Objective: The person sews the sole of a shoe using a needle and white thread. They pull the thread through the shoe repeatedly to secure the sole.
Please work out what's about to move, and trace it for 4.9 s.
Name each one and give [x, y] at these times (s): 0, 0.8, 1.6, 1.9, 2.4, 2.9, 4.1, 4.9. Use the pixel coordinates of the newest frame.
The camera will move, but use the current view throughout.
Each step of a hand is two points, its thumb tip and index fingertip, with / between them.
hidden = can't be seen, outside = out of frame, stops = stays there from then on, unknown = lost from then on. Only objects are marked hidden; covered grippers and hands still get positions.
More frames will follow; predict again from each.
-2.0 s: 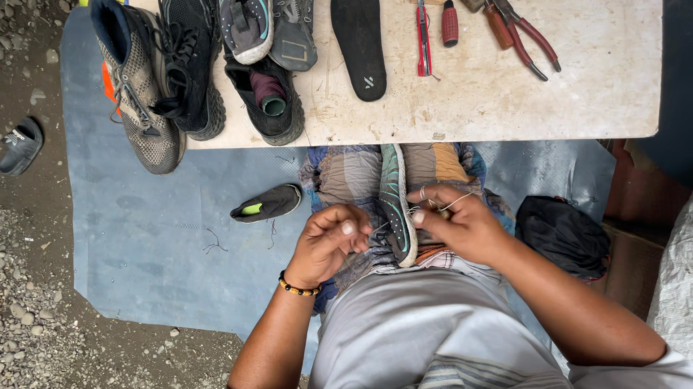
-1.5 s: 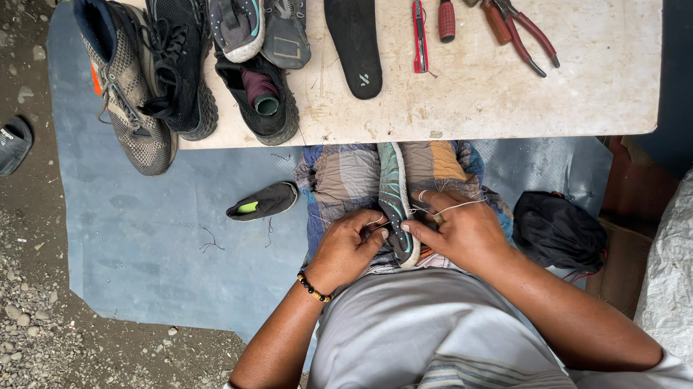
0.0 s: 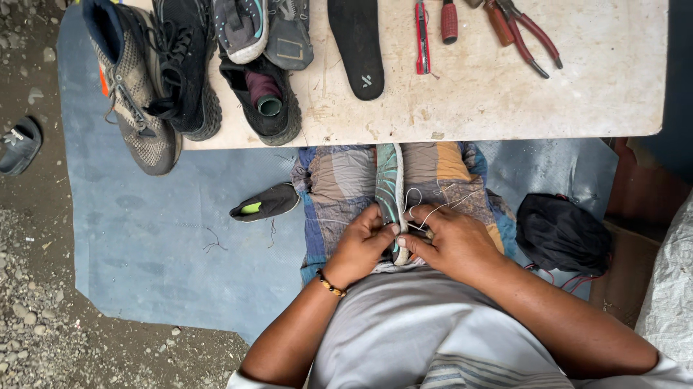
white thread: [433, 207] [449, 198] [443, 184] [443, 184] [443, 184] [443, 184] [443, 184] [385, 213]
left hand: [398, 227]/[396, 224] [404, 237]/[396, 235] [402, 229]/[398, 220] [404, 231]/[402, 220] [402, 232]/[402, 218] [401, 233]/[401, 220] [400, 236]/[398, 228] [384, 222]/[383, 220]
right hand: [406, 239]/[408, 215] [499, 226]/[504, 206] [427, 228]/[411, 212] [428, 228]/[407, 211] [427, 226]/[405, 211] [431, 223]/[407, 214] [407, 232]/[414, 228] [420, 223]/[420, 217]

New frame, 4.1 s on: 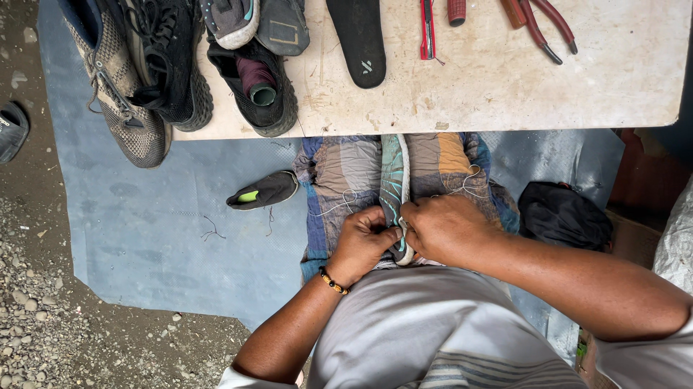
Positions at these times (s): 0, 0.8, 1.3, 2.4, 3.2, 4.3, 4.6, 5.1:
gray and teal shoe with white sole: [395, 196] [400, 197] [403, 199] [397, 194] [398, 198] [397, 175] [405, 232] [405, 232]
wooden-handled sewing awl: hidden [422, 217] [422, 215] [433, 205] [434, 214] [478, 232] [477, 212] [473, 198]
white thread: [466, 185] [389, 217] [381, 216] [396, 223] [363, 204] [457, 241] [464, 225] [470, 226]
left hand: [402, 232]/[401, 224] [386, 218]/[384, 215] [375, 215]/[373, 209] [416, 235]/[394, 206] [295, 193]/[300, 182] [430, 221]/[432, 204] [448, 199]/[449, 190] [421, 192]/[420, 178]
right hand: [410, 229]/[417, 224] [424, 220]/[424, 214] [425, 218]/[432, 214] [424, 219]/[434, 205] [422, 227]/[427, 208] [488, 244]/[470, 244] [453, 227]/[445, 211] [453, 193]/[448, 192]

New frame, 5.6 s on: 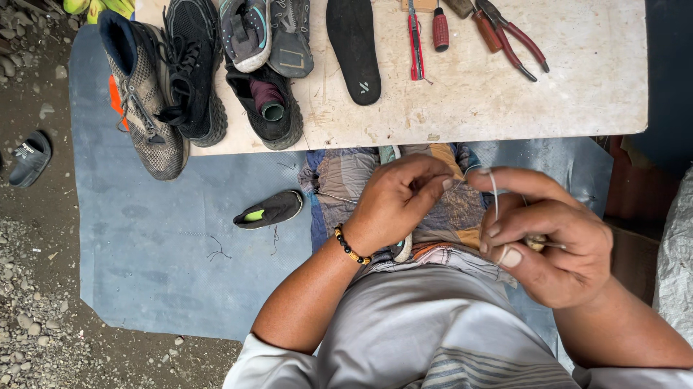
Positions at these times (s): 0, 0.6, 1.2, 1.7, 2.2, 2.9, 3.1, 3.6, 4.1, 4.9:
gray and teal shoe with white sole: [398, 244] [396, 204] [395, 201] stops
wooden-handled sewing awl: [536, 241] [527, 160] [439, 207] [433, 207] [420, 213] [415, 218] [414, 217] [470, 193] [434, 216] [426, 225]
white thread: [489, 186] [437, 195] [418, 204] [426, 193] [410, 208] [408, 212] [406, 212] [429, 193] [437, 192] [437, 192]
left hand: [446, 181]/[447, 185] [380, 187]/[385, 178] [381, 220]/[380, 206] [386, 223]/[383, 210] [366, 216]/[347, 221] [355, 214]/[337, 224] [352, 213]/[336, 223] [391, 215]/[381, 228] [402, 230]/[398, 222] [400, 234]/[400, 221]
right hand: [505, 249]/[499, 233] [503, 144]/[512, 125] [426, 213]/[433, 224] [415, 205]/[408, 193] [399, 225]/[423, 221] [400, 223]/[422, 224] [400, 222]/[422, 224] [449, 198]/[454, 184] [430, 222]/[428, 219] [427, 227]/[407, 213]

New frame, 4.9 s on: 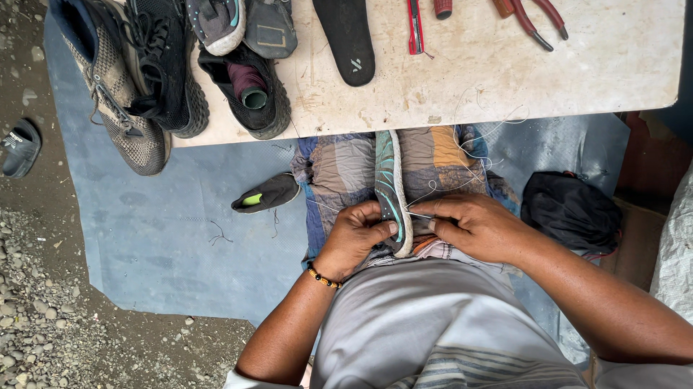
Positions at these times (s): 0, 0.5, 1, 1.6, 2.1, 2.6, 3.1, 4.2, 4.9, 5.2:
wooden-handled sewing awl: [428, 220] [425, 221] [425, 219] [427, 217] [426, 216] [425, 217] [416, 218] [419, 216] [435, 203] [425, 215]
white thread: [444, 188] [444, 188] [444, 188] [444, 188] [444, 188] [444, 188] [444, 188] [367, 215] [420, 202] [412, 211]
left hand: [401, 227]/[400, 213] [402, 230]/[402, 216] [401, 228]/[401, 213] [399, 228]/[400, 213] [398, 226]/[399, 211] [398, 227]/[399, 212] [399, 230]/[400, 216] [344, 218]/[346, 214] [389, 225]/[394, 215] [407, 245]/[387, 205]
right hand: [429, 223]/[407, 208] [429, 226]/[412, 218] [430, 219]/[408, 213] [431, 217]/[406, 212] [436, 220]/[412, 213] [430, 218]/[404, 211] [421, 227]/[416, 224] [423, 218]/[423, 214] [414, 216]/[440, 208] [422, 217]/[419, 221]

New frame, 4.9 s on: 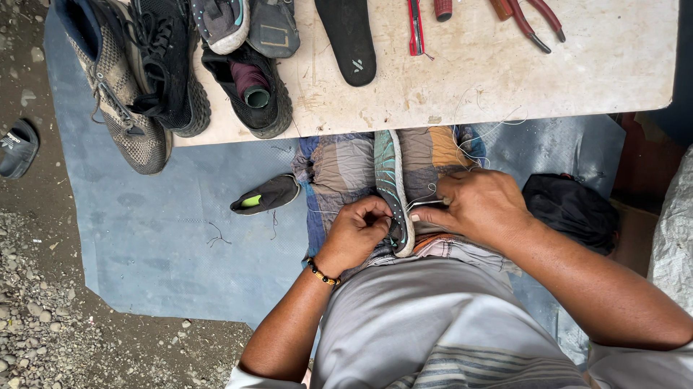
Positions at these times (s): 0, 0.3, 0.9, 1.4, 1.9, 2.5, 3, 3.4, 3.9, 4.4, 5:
gray and teal shoe with white sole: [391, 192] [392, 193] [392, 192] [391, 194] [394, 187] [401, 251] [401, 251] [401, 251] [401, 251] [392, 199] [394, 196]
wooden-handled sewing awl: [435, 202] [426, 214] [429, 216] [430, 210] [448, 212] [439, 204] [491, 199] [512, 193] [467, 186] [451, 197] [435, 208]
white thread: [421, 200] [414, 209] [363, 200] [416, 206] [425, 208] [439, 182] [433, 198] [443, 215] [433, 172] [456, 172] [444, 197]
left hand: [390, 224]/[395, 215] [408, 242]/[389, 204] [326, 195]/[328, 180] [338, 199]/[336, 178] [391, 213]/[399, 187] [440, 193]/[447, 180] [422, 213]/[422, 180] [444, 179]/[450, 174] [421, 163]/[422, 146] [367, 212]/[367, 200] [388, 220]/[386, 207]
right hand: [415, 214]/[440, 207] [422, 216]/[420, 220] [410, 230]/[420, 215] [432, 210]/[423, 203] [448, 220]/[438, 220] [420, 216]/[420, 204] [454, 203]/[447, 193] [472, 193]/[476, 168] [436, 186]/[436, 179] [496, 156]/[497, 111] [439, 210]/[425, 208]

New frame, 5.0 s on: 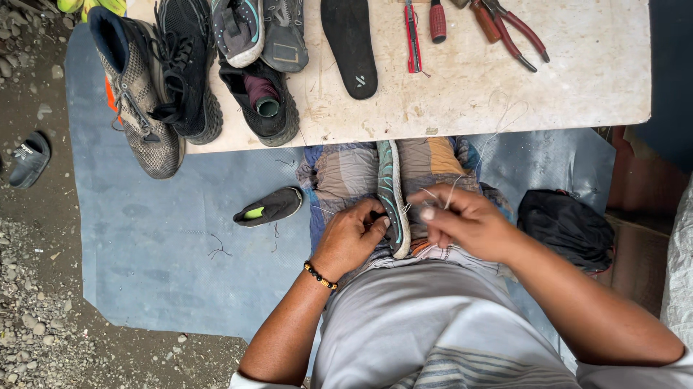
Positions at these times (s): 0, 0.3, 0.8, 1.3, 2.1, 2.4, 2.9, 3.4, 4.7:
wooden-handled sewing awl: [431, 209] [425, 214] [429, 206] [412, 214] [466, 210] [427, 225] [424, 224] [421, 224] [411, 229]
white thread: [439, 198] [419, 200] [427, 188] [409, 199] [430, 180] stops
left hand: [386, 222]/[384, 210] [385, 221]/[383, 211] [388, 222]/[384, 211] [362, 215]/[345, 225] [393, 229]/[383, 225] [393, 233]/[388, 219] [396, 235]/[395, 222] [401, 236]/[399, 223] [399, 240]/[398, 230]
right hand: [434, 208]/[421, 207] [404, 225]/[426, 225] [417, 212]/[405, 203] [394, 223]/[421, 221] [477, 217]/[493, 217] [427, 230]/[411, 215] [426, 228]/[406, 215] [427, 226]/[407, 217] [416, 237]/[420, 233]

